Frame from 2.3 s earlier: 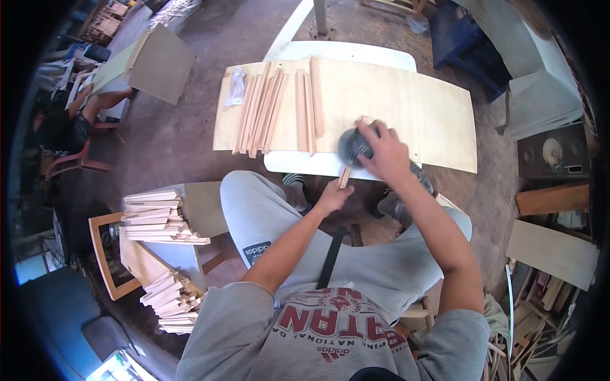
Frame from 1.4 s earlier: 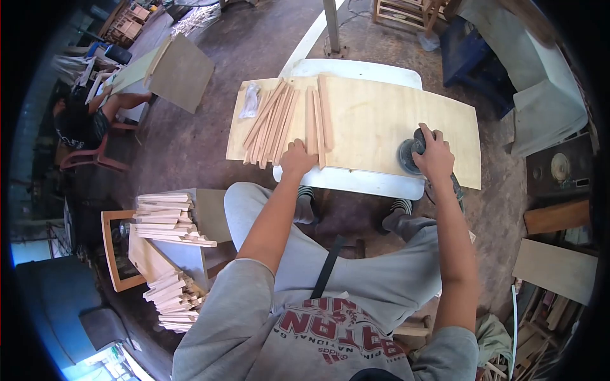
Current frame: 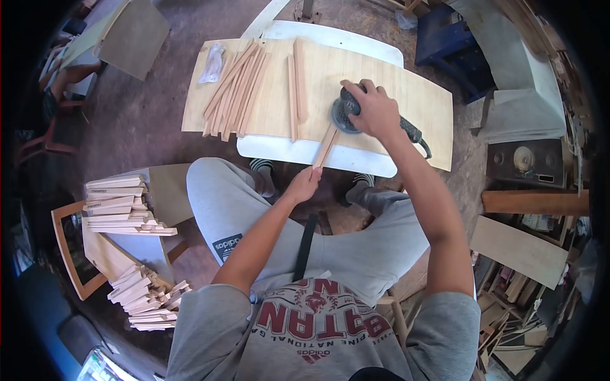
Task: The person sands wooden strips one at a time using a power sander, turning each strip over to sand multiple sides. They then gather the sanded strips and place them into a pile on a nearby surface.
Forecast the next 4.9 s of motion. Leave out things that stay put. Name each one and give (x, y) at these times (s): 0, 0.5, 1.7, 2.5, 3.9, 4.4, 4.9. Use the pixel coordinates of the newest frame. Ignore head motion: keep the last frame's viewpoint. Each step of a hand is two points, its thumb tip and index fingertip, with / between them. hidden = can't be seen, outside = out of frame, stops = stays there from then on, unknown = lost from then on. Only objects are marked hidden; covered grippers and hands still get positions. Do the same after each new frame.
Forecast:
dark green power sander: (351, 111) (344, 119) (350, 96) (333, 135) (407, 120) (413, 137) (404, 136)
light wooden strip: (329, 141) (328, 142) (334, 137) (335, 139) (340, 143) (350, 146) (343, 150)
left hand: (320, 168)/(316, 180) (319, 168)/(316, 179) (319, 169)/(317, 181) (320, 167)/(315, 178) (317, 163)/(315, 179) (332, 125)/(338, 118) (328, 163)/(327, 171)
right hand: (355, 115)/(344, 84) (352, 127)/(337, 96) (352, 94)/(344, 63) (335, 139)/(322, 109) (411, 118)/(415, 92) (415, 137)/(423, 111) (407, 137)/(413, 107)

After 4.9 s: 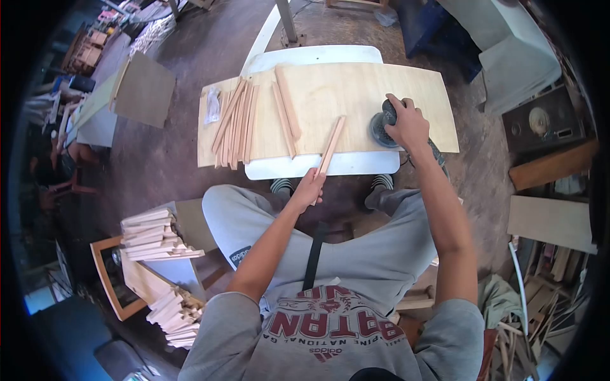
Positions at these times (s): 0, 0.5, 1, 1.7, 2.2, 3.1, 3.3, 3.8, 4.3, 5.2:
dark green power sander: (388, 127) (331, 137) (334, 125) (331, 138) (340, 111) (339, 103) (339, 100) (345, 129) (357, 112) (379, 127)
light wooden strip: (330, 154) (331, 153) (331, 153) (330, 154) (332, 149) (333, 146) (333, 146) (331, 152) (332, 152) (251, 122)
left hand: (324, 171)/(326, 179) (327, 174)/(327, 187) (327, 174)/(328, 188) (327, 172)/(328, 187) (328, 173)/(328, 187) (328, 176)/(327, 188) (328, 176)/(327, 188) (329, 176)/(328, 188) (329, 176)/(328, 188) (275, 142)/(273, 145)
right hand: (392, 127)/(388, 96) (338, 143)/(323, 114) (339, 130)/(327, 100) (338, 145)/(323, 115) (344, 111)/(336, 83) (346, 102)/(337, 74) (345, 99)/(337, 72) (353, 133)/(348, 100) (362, 112)/(357, 83) (385, 127)/(381, 96)

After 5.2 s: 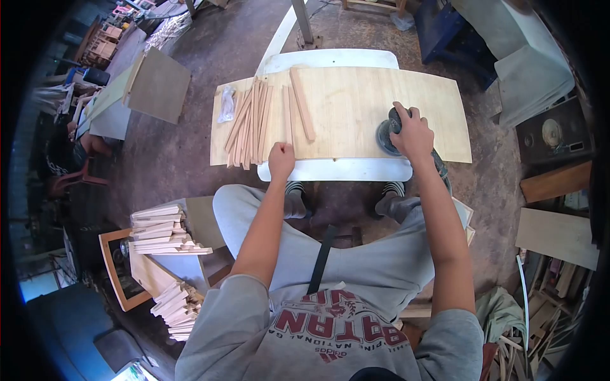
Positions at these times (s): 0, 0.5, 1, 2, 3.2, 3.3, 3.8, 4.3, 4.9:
dark green power sander: (393, 134) (388, 140) (356, 129) (341, 146) (337, 149) (338, 151) (360, 108) (366, 122) (417, 130)
light wooden strip: (288, 122) (349, 153) (349, 156) (348, 154) (350, 152) (349, 153) (352, 152) (350, 153) (350, 166)
left hand: (289, 144)/(286, 148) (338, 183)/(341, 195) (342, 183)/(339, 193) (342, 182)/(341, 193) (343, 182)/(342, 193) (343, 183)/(343, 194) (343, 184)/(343, 196) (339, 181)/(340, 192) (349, 141)/(358, 136)
right hand: (398, 135)/(396, 104) (394, 143)/(389, 110) (362, 135)/(351, 103) (348, 156)/(330, 127) (341, 161)/(324, 130) (343, 164)/(325, 133) (362, 108)/(352, 80) (368, 125)/(358, 97) (420, 131)/(420, 101)

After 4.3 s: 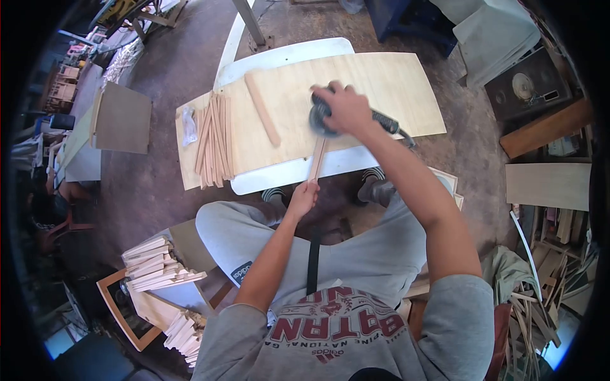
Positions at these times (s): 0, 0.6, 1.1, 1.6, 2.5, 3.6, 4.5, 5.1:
dark green power sander: (328, 115) (382, 112) (372, 113) (311, 145) (317, 142) (323, 101) (355, 117) (306, 144)
light wooden strip: (319, 149) (321, 162) (309, 159) (316, 160) (317, 156) (315, 148) (247, 137) (247, 137)
light wooden strip: (263, 109) (263, 109) (263, 109) (263, 109) (263, 109) (263, 109) (274, 112) (307, 150)
left hand: (314, 179)/(318, 190) (315, 137)/(324, 130) (306, 176)/(309, 179) (315, 179)/(317, 192) (317, 178)/(318, 192) (313, 179)/(314, 192) (280, 137)/(279, 136) (310, 179)/(313, 187)
right hand: (330, 117)/(314, 91) (386, 112)/(380, 82) (375, 112)/(370, 81) (319, 153)/(298, 124) (326, 148)/(309, 117) (328, 98)/(319, 70) (358, 116)/(352, 86) (313, 148)/(287, 124)

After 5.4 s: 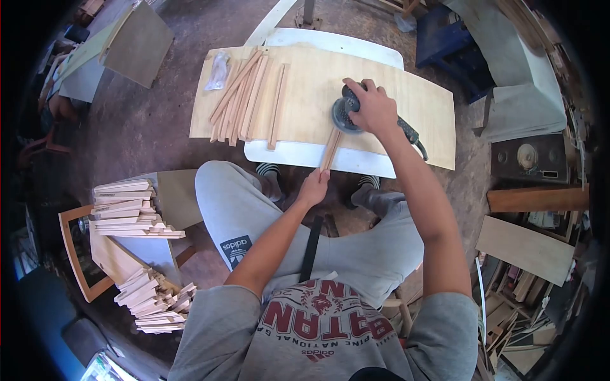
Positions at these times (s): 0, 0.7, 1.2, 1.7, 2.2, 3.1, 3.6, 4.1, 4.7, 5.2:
dark green power sander: (351, 111) (340, 133) (361, 95) (345, 122) (394, 101) (401, 133) (350, 131) (343, 137) (357, 99) (352, 110)
left hand: (327, 170)/(324, 177) (326, 172)/(323, 178) (325, 174)/(323, 179) (326, 172)/(324, 179) (321, 161)/(325, 175) (321, 154)/(322, 162) (329, 164)/(328, 180) stops
right hand: (356, 113)/(347, 82) (346, 144)/(333, 111) (363, 96)/(356, 66) (345, 131)/(335, 99) (395, 100)/(398, 73) (404, 133)/(409, 105) (353, 138)/(349, 104) (346, 147)/(341, 113) (361, 100)/(363, 70) (355, 116)/(357, 83)

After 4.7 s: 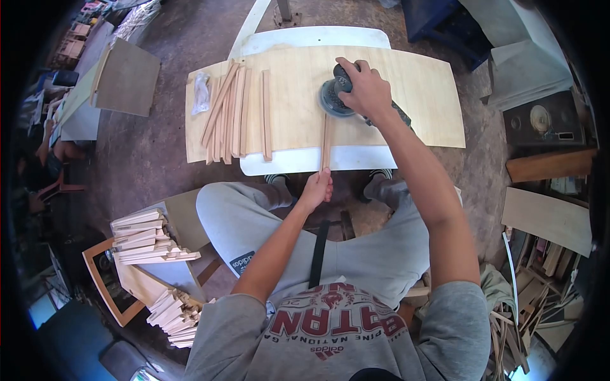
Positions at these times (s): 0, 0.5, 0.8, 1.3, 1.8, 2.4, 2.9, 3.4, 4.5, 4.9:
dark green power sander: (339, 94) (335, 108) (330, 104) (337, 102) (382, 115) (381, 115) (374, 110) (371, 113) stops
light wooden strip: (327, 138) (324, 140) (324, 139) (323, 137) (253, 109) hidden hidden hidden hidden hidden
left hand: (329, 167)/(329, 183) (327, 167)/(327, 183) (326, 166)/(327, 182) (325, 167)/(326, 183) (257, 131)/(242, 122) (223, 131)/(216, 120) (158, 309)/(154, 301) (166, 311)/(156, 302) (160, 278)/(156, 268) (163, 305)/(157, 294)
right hand: (344, 94)/(339, 61) (340, 112)/(334, 77) (337, 107)/(329, 73) (344, 103)/(338, 69) (387, 112)/(385, 80) (392, 118)/(395, 80) (379, 104)/(384, 71) (376, 109)/(380, 75) unknown

